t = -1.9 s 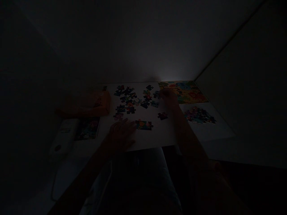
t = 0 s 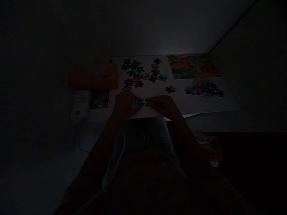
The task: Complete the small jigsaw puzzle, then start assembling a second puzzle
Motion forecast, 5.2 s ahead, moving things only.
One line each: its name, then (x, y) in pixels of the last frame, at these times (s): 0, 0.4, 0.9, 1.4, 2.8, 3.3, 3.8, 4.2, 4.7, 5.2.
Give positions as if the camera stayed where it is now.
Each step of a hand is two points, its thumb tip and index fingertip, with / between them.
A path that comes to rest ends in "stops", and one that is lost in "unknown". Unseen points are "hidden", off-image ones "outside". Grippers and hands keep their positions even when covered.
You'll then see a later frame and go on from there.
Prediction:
joined puzzle section with orange patch: (153, 103) (153, 103) (154, 104) (152, 106) (144, 104) stops
teal puzzle piece: (163, 78) (163, 78) (163, 78) (163, 78) (163, 79) (149, 87) (131, 101) (132, 105) stops
left hand: (140, 106)/(136, 98) (137, 108)/(136, 98) (138, 108)/(136, 99) (139, 108)/(136, 101) (132, 99)/(131, 95) (134, 98)/(131, 91) (126, 99)/(128, 94) (130, 101)/(132, 99) (135, 108)/(134, 102) (134, 108)/(134, 103)
right hand: (150, 106)/(149, 102) (150, 106)/(149, 103) (151, 107)/(150, 103) (149, 109)/(146, 106) (162, 80)/(164, 76) (147, 90)/(152, 85) (136, 105)/(138, 98) (142, 114)/(137, 109) stops

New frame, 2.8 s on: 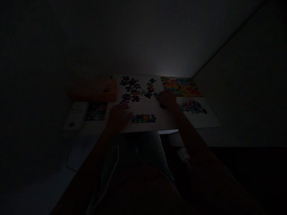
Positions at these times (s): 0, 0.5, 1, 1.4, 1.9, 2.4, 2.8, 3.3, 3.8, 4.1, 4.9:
teal puzzle piece: (157, 96) (146, 102) (128, 115) (128, 119) (128, 120) (130, 118) (129, 119) (129, 119) (125, 120) stops
dark puzzle piece with red spot: (148, 94) (148, 94) (148, 94) (148, 94) (148, 94) (148, 94) (148, 94) (143, 98) (138, 101) (144, 103) (144, 104)
left hand: (129, 113)/(129, 108) (131, 112)/(130, 105) (125, 112)/(126, 108) (127, 114)/(130, 112) (132, 121)/(131, 115) (131, 121)/(131, 116) (130, 122)/(130, 117) (131, 123)/(130, 117) (125, 122)/(126, 117) (124, 122)/(123, 115) (122, 119)/(119, 110)
right hand: (157, 97)/(159, 93) (144, 105)/(148, 101) (133, 118)/(135, 111) (138, 127)/(134, 122) (137, 127)/(134, 122) (137, 127)/(133, 122) (137, 128)/(132, 122) (138, 105)/(137, 98) (139, 104)/(139, 99) (145, 106)/(147, 100) (146, 106)/(147, 102)

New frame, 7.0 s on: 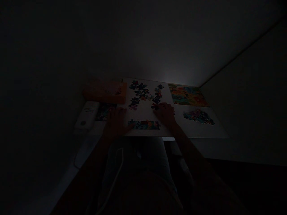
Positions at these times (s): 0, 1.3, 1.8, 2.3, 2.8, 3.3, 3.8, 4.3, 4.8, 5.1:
pale puzzle piece: (150, 97) (159, 104) (166, 113) (163, 113) stops
dark multicolored puzzle piece: (143, 86) (143, 86) (143, 86) (143, 86) (143, 86) (143, 86) (146, 86) (168, 116) (162, 124) (161, 124)
right hand: (155, 110)/(155, 105) (158, 109)/(160, 101) (167, 117)/(166, 109) (162, 108)/(161, 102) (151, 94)/(151, 91) (143, 88)/(145, 85) (143, 87)/(146, 85) (162, 121)/(165, 115) (160, 128)/(162, 121) (160, 128)/(162, 121)

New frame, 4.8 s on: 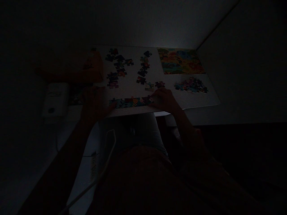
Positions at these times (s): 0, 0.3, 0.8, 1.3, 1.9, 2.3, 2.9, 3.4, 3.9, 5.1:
pale puzzle piece: (150, 87) (150, 87) (150, 87) (155, 97) (153, 99) stops
green and yellow puzzle piece: (144, 60) (144, 60) (144, 60) (144, 60) (144, 60) (144, 60) (144, 60) (146, 60) (146, 61) (161, 98)
right hand: (148, 104)/(150, 97) (148, 104)/(150, 97) (149, 90)/(150, 84) (157, 101)/(158, 95) (157, 103)/(158, 98) (156, 103)/(156, 96) (152, 92)/(150, 87) (145, 65)/(145, 61) (144, 64)/(147, 61) (166, 101)/(164, 97)

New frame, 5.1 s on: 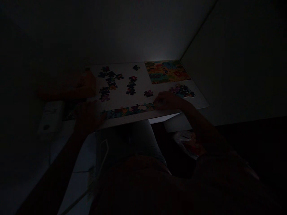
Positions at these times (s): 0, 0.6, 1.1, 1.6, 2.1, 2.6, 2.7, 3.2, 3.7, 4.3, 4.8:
pink and dark puzzle piece: (148, 94) (148, 94) (148, 94) (148, 94) (148, 94) (148, 94) (148, 94) (142, 89) stops
left hand: (104, 113)/(95, 101) (104, 113)/(95, 101) (104, 113)/(95, 101) (105, 113)/(95, 101) (105, 113)/(96, 102) (106, 114)/(97, 102) (106, 114)/(96, 102) (107, 114)/(97, 102) (107, 114)/(97, 102) (109, 116)/(100, 103) (112, 116)/(100, 102)
right hand: (157, 109)/(155, 104) (156, 109)/(153, 104) (154, 114)/(148, 108) (154, 118)/(148, 108) (154, 117)/(149, 108) (154, 115)/(149, 106) (152, 112)/(149, 101) (143, 98)/(142, 88) (150, 115)/(146, 102) (150, 113)/(147, 104) (151, 112)/(150, 105)

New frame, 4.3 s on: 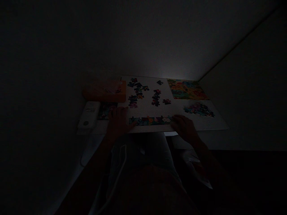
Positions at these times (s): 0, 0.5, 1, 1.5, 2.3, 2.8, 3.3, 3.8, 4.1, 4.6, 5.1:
dark blue and purple puzzle piece: (134, 80) (134, 80) (134, 80) (134, 81) (139, 90) (136, 111) (135, 114) stops
left hand: (135, 121)/(128, 108) (137, 122)/(128, 107) (135, 119)/(127, 107) (136, 122)/(128, 108) (136, 120)/(127, 107) (131, 117)/(128, 108) (129, 116)/(129, 108) (129, 114)/(130, 110) (133, 116)/(131, 112) stops
right hand: (173, 125)/(170, 115) (173, 124)/(172, 117) (160, 110)/(159, 106) (137, 82)/(137, 80) (140, 92)/(140, 85) (136, 113)/(134, 105) (136, 113)/(140, 112) (139, 120)/(135, 115) (139, 125)/(135, 118) stops

